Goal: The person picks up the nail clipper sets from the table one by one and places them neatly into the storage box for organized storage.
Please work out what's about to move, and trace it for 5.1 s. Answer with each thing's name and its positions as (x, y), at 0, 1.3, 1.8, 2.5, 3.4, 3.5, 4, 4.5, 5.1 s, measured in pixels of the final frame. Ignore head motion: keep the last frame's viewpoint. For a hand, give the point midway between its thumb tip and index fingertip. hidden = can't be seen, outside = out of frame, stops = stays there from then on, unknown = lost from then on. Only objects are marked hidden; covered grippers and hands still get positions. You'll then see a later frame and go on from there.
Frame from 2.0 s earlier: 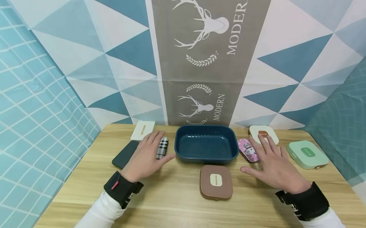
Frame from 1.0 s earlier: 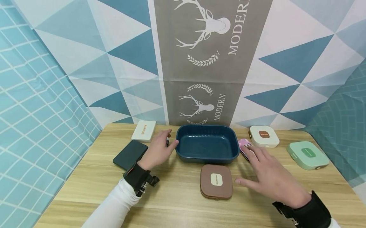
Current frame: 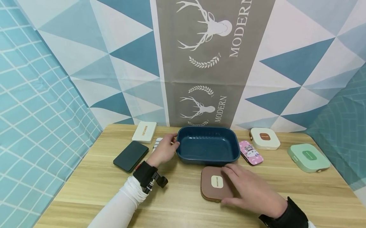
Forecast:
brown square nail clipper case: (217, 183) (217, 183) (217, 186) (219, 177) (222, 147) (222, 145) (222, 139) (221, 138) (219, 139)
right hand: (219, 186) (213, 188) (213, 191) (216, 182) (219, 150) (219, 149) (218, 142) stops

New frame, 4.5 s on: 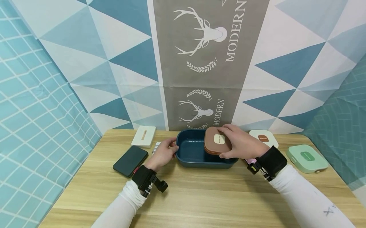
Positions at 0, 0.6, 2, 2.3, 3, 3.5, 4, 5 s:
brown square nail clipper case: (219, 141) (217, 142) (218, 147) stops
right hand: (216, 143) (215, 144) (216, 150) stops

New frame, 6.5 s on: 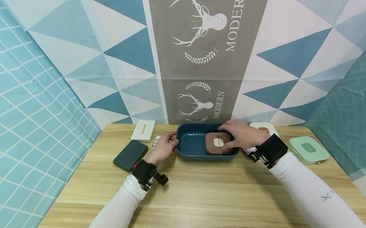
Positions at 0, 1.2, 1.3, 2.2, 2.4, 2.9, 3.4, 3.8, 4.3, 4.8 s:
right hand: (219, 140) (232, 133) (233, 132) (249, 128) (254, 126) (257, 125) (257, 128) (256, 133) stops

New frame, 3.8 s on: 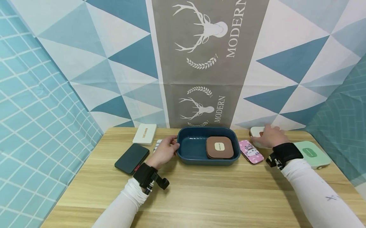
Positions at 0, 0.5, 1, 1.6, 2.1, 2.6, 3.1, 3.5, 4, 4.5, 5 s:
white square case with copper label: (263, 136) (263, 135) (263, 135) (264, 135) (265, 134) (263, 131) (257, 127) (248, 124) (235, 123) (225, 124) (216, 125)
right hand: (257, 136) (257, 137) (258, 137) (259, 137) (261, 134) (260, 131) (254, 128) (245, 126) (231, 123) (221, 124) (212, 126)

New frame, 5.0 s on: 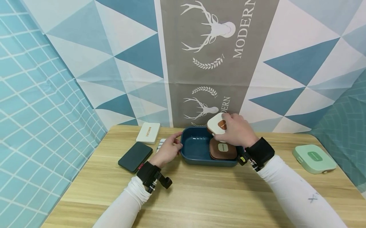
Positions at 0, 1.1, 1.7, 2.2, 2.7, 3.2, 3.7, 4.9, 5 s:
white square case with copper label: (221, 126) (210, 129) (206, 132) (202, 135) (199, 138) (197, 141) (196, 143) (195, 146) (195, 146)
right hand: (217, 127) (204, 131) (200, 134) (196, 137) (193, 139) (191, 143) (190, 144) (191, 148) (191, 147)

